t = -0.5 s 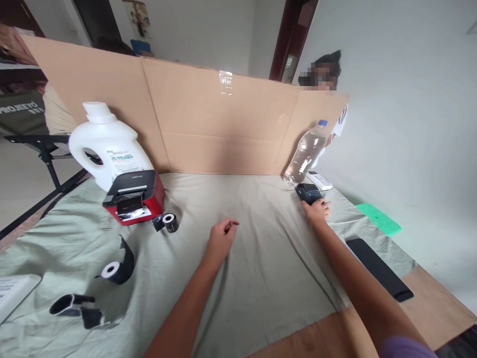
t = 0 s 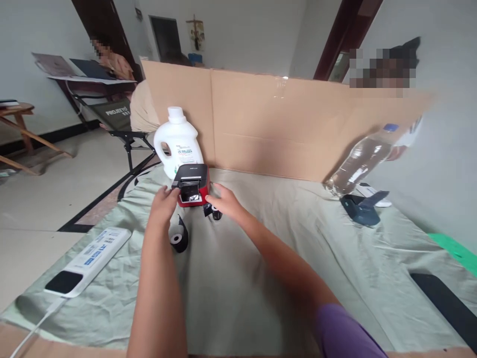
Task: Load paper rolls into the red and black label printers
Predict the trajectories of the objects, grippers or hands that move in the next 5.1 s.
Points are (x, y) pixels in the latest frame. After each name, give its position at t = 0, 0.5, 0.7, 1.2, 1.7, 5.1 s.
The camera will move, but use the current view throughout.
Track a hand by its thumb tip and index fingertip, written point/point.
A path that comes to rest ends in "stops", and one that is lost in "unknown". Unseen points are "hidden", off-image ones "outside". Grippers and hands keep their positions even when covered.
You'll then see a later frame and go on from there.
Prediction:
red and black label printer: (192, 185) (191, 184) (192, 184) (194, 178) (213, 165) (283, 207)
right hand: (207, 196)/(209, 185) (197, 200)/(201, 188) (200, 199)/(203, 190) (203, 194)/(204, 184) (222, 183)/(230, 157) unknown

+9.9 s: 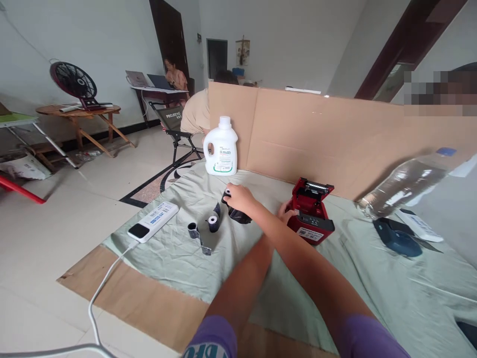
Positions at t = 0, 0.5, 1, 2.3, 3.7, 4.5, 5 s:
black paper roll with white core: hidden (241, 204) (279, 199) (295, 206) (308, 203) (321, 222) hidden
left hand: (297, 212)/(297, 199) (296, 212)/(297, 198) (284, 194)/(288, 192) (293, 175)/(286, 188) (301, 197)/(301, 198) (312, 224)/(318, 226) (303, 237)/(310, 240)
right hand: (225, 198)/(227, 195) (240, 201)/(248, 205) (287, 202)/(281, 192) (295, 205)/(290, 196) (315, 208)/(305, 202) (335, 193)/(330, 189) (330, 208)/(327, 206)

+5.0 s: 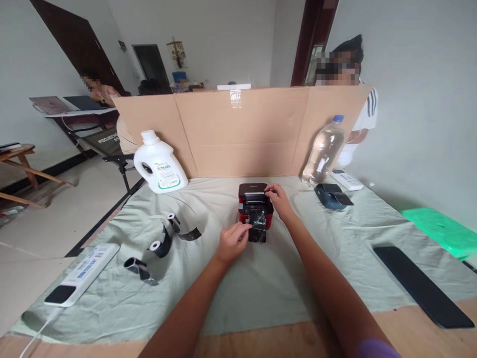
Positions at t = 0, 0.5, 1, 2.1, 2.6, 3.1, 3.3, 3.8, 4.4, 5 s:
red and black label printer: (255, 205) (255, 204) (256, 206) (205, 180) (168, 193) stops
black paper roll with white core: (173, 221) (173, 221) (173, 221) (173, 221) (173, 221) (173, 221) (173, 221) (171, 222) (169, 225) (166, 230)
left hand: (245, 229)/(252, 229) (247, 230)/(254, 229) (244, 216)/(244, 200) (193, 185)/(197, 183) (155, 196)/(154, 201) (142, 195)/(142, 193) (159, 211)/(153, 210) (177, 220)/(172, 223) (173, 226)/(171, 221) (263, 255)/(263, 238)
right hand: (267, 193)/(266, 191) (269, 198)/(268, 194) (269, 200)/(267, 190) (211, 195)/(209, 175) unknown

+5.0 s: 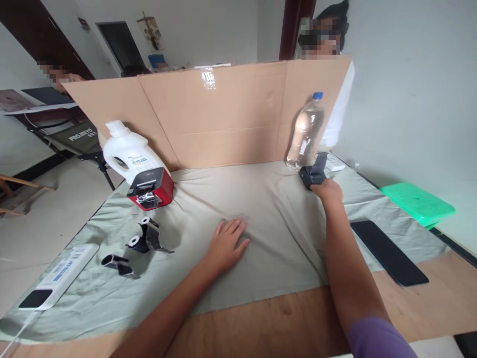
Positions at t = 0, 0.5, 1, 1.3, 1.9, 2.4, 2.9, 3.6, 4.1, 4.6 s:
small black label printer: (312, 176) (308, 175) (236, 193) (234, 196) (233, 199) (233, 201) (233, 201) (232, 199) (230, 198) (227, 198)
black paper roll with white core: hidden hidden hidden hidden hidden hidden hidden hidden (237, 185) (164, 199)
left hand: (245, 239)/(246, 224) (252, 246)/(253, 227) (252, 249)/(252, 228) (248, 247)/(251, 232) (222, 203)/(225, 195) (220, 208)/(227, 199) (222, 202)/(226, 196) (225, 200)/(225, 196) stops
right hand: (308, 186)/(319, 184) (299, 182)/(321, 178) (231, 201)/(246, 194) (227, 206)/(245, 198) (228, 214)/(241, 192) (226, 214)/(242, 194) (231, 210)/(241, 192) (240, 183)/(238, 184) (238, 189)/(236, 184) (165, 201)/(166, 199)

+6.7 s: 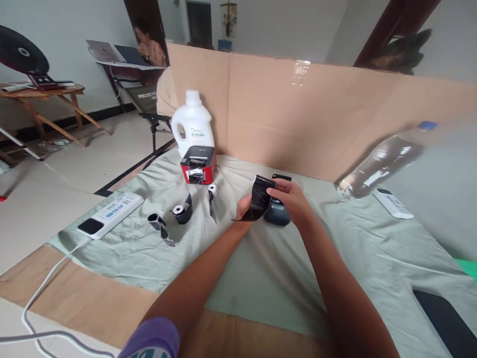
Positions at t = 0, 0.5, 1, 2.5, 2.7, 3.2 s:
black paper roll with white core: (262, 191) (280, 198) (278, 204) hidden hidden hidden
left hand: (263, 194)/(263, 192) (275, 209)/(272, 196) (276, 212)/(276, 204) (274, 224)/(270, 222) (271, 217)/(267, 217) (268, 224)/(272, 198)
right hand: (267, 189)/(264, 181) (286, 198)/(283, 190) (283, 195)/(286, 188) (279, 200)/(280, 192) (279, 201)/(283, 191) (295, 199)/(285, 205)

